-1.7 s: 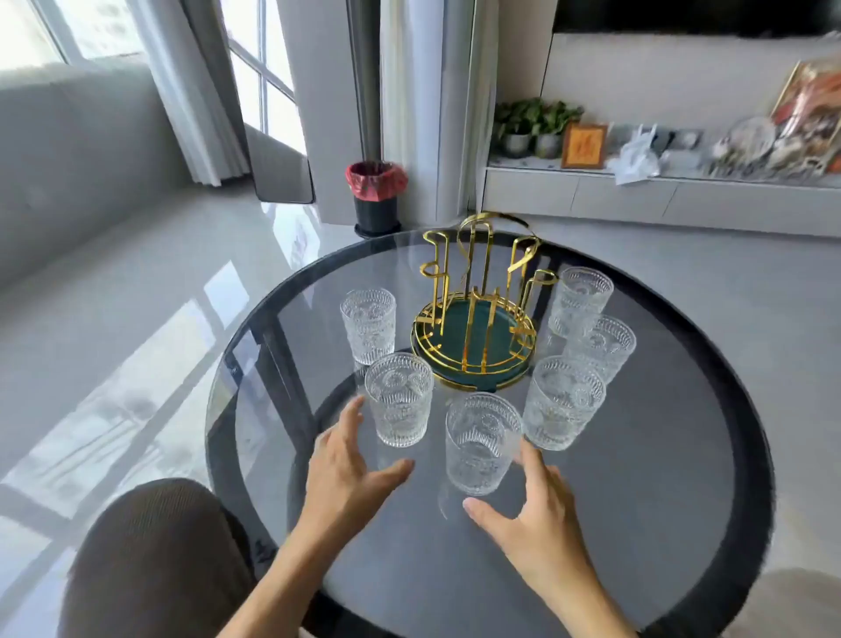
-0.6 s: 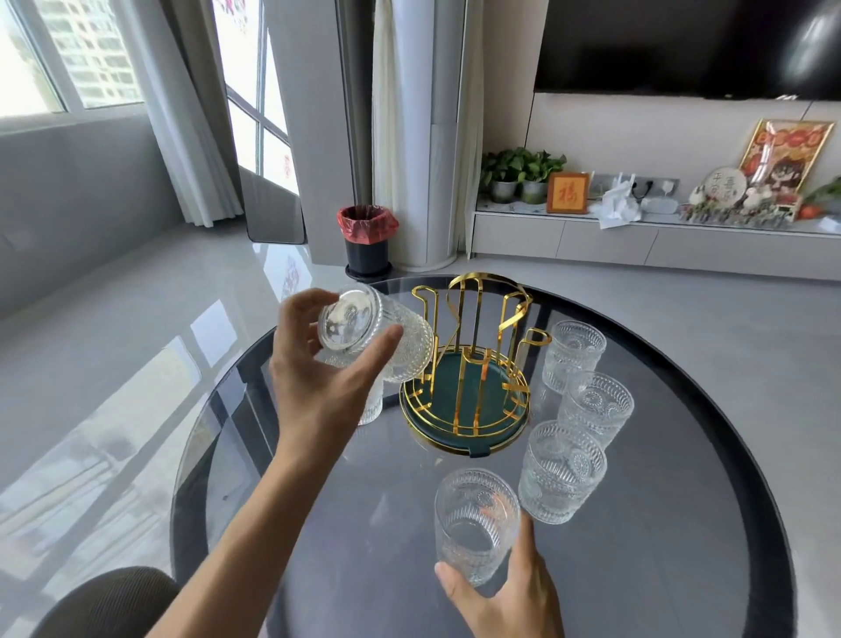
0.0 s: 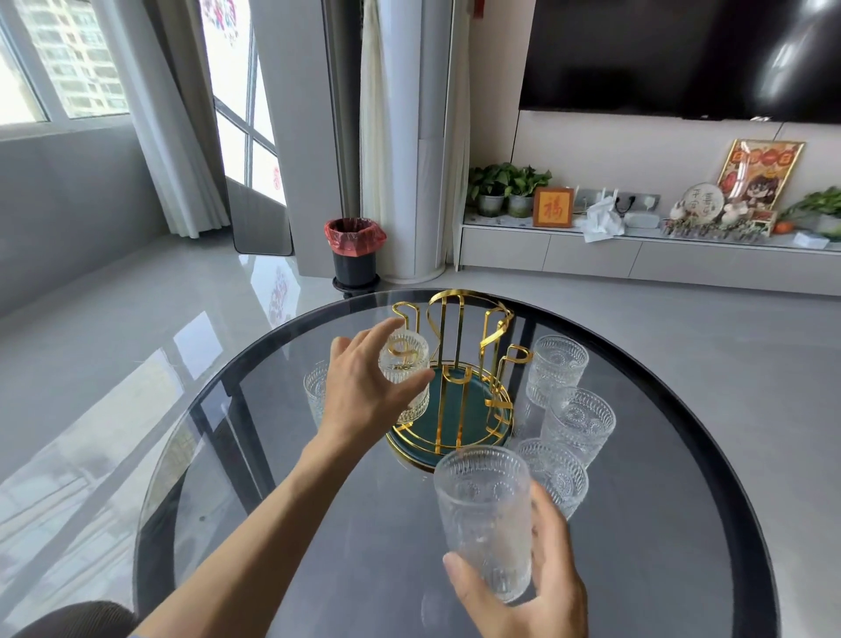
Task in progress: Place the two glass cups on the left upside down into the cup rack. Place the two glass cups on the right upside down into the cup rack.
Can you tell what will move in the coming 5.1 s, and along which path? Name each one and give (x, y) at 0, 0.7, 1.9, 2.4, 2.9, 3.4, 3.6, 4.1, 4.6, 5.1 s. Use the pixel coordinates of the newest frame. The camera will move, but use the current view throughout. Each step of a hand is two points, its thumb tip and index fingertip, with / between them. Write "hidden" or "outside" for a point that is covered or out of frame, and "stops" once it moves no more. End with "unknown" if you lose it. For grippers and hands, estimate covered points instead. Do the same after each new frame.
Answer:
ribbed clear glass cup: (405, 372) (407, 370) (384, 344) stops
ribbed clear glass cup: (486, 521) (461, 379) (388, 399) stops
ribbed clear glass cup: (552, 479) (552, 479) (552, 479) (543, 494) (526, 487) (513, 485) (508, 472) (491, 384) (458, 401) (439, 431)
ribbed clear glass cup: (318, 392) (318, 392) (318, 392) (318, 392) (318, 392) (333, 398) (328, 405) (280, 413) (297, 377) (331, 354)
gold cup rack with green base: (453, 389) (453, 389) (463, 393) (461, 406) (437, 409) stops
left hand: (432, 370)/(401, 322) (430, 390)/(409, 331) (531, 329)/(505, 308) (501, 328)/(493, 341) (332, 335)/(326, 298) (370, 423)/(325, 388) (365, 427)/(326, 400) (309, 416)/(292, 397) (312, 387)/(287, 361) (332, 354)/(338, 340)
right hand: (440, 581)/(506, 478) (432, 362)/(473, 308) (506, 426)/(540, 376) (515, 515)/(553, 442) (517, 489)/(563, 415) (515, 472)/(488, 437) (510, 474)/(501, 425) (455, 388)/(501, 339) (431, 410)/(457, 345) (408, 421)/(437, 391)

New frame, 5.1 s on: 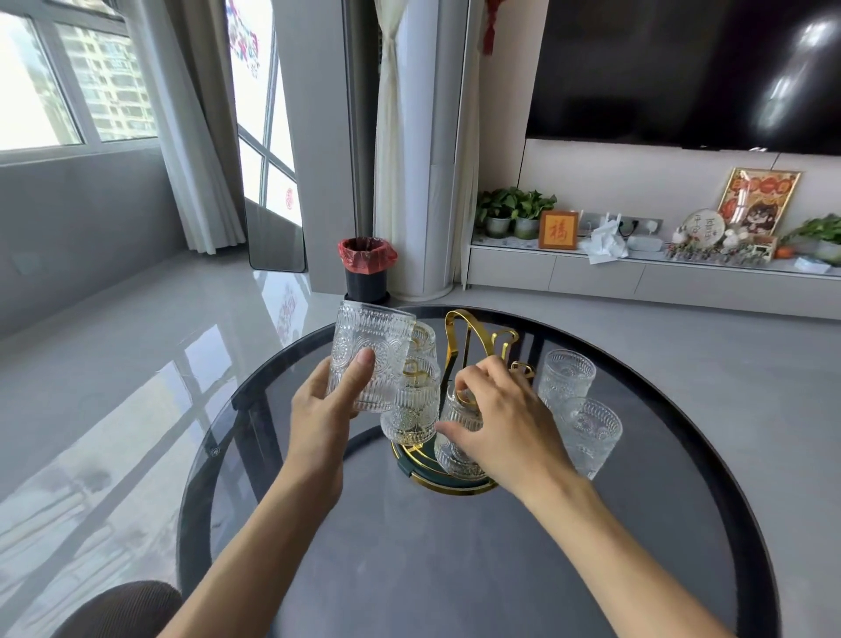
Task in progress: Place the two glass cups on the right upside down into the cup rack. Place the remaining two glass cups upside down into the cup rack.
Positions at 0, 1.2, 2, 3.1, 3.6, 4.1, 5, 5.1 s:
ribbed clear glass cup: (460, 431) (413, 411) stops
ribbed clear glass cup: (371, 357) (564, 345) (477, 428) stops
ribbed clear glass cup: (589, 438) (589, 438) (589, 438) (600, 439) (590, 473) (508, 309) (500, 315) (497, 320)
ribbed clear glass cup: (565, 383) (565, 383) (565, 383) (565, 379) (578, 403) (606, 385) (595, 407) (596, 407)
left hand: (373, 356)/(372, 347) (466, 348)/(484, 310) (504, 390)/(497, 345) (617, 474)/(588, 413) (614, 526)/(572, 442) (537, 304)/(466, 272) (523, 314)/(509, 268) (520, 322)/(506, 278)
right hand: (433, 420)/(459, 394) (575, 347)/(599, 307) (526, 409)/(522, 390) (559, 400)/(590, 372) (562, 405)/(582, 409) (602, 375)/(594, 360) (599, 410)/(595, 391) (597, 408)/(594, 391)

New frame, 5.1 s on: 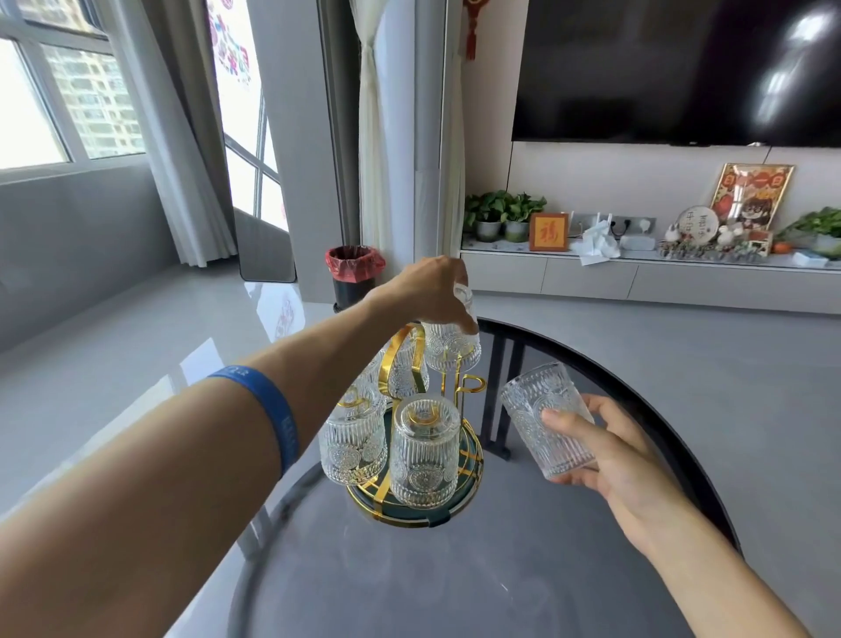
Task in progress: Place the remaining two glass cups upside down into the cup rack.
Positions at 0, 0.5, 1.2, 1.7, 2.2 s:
ribbed clear glass cup: (451, 329) (454, 367) (443, 360) stops
ribbed clear glass cup: (552, 420) (554, 426) (471, 373) (456, 411) (455, 409)
gold cup rack with green base: (415, 433) (415, 433) (411, 432) (412, 431) (429, 413)
left hand: (476, 330)/(464, 284) (478, 353)/(470, 323) (410, 339)/(407, 324) (402, 355)/(410, 341) (407, 330)/(430, 316)
right hand: (547, 422)/(552, 402) (545, 423)/(553, 401) (459, 373)/(506, 328) (461, 382)/(465, 385) (472, 387)/(473, 387)

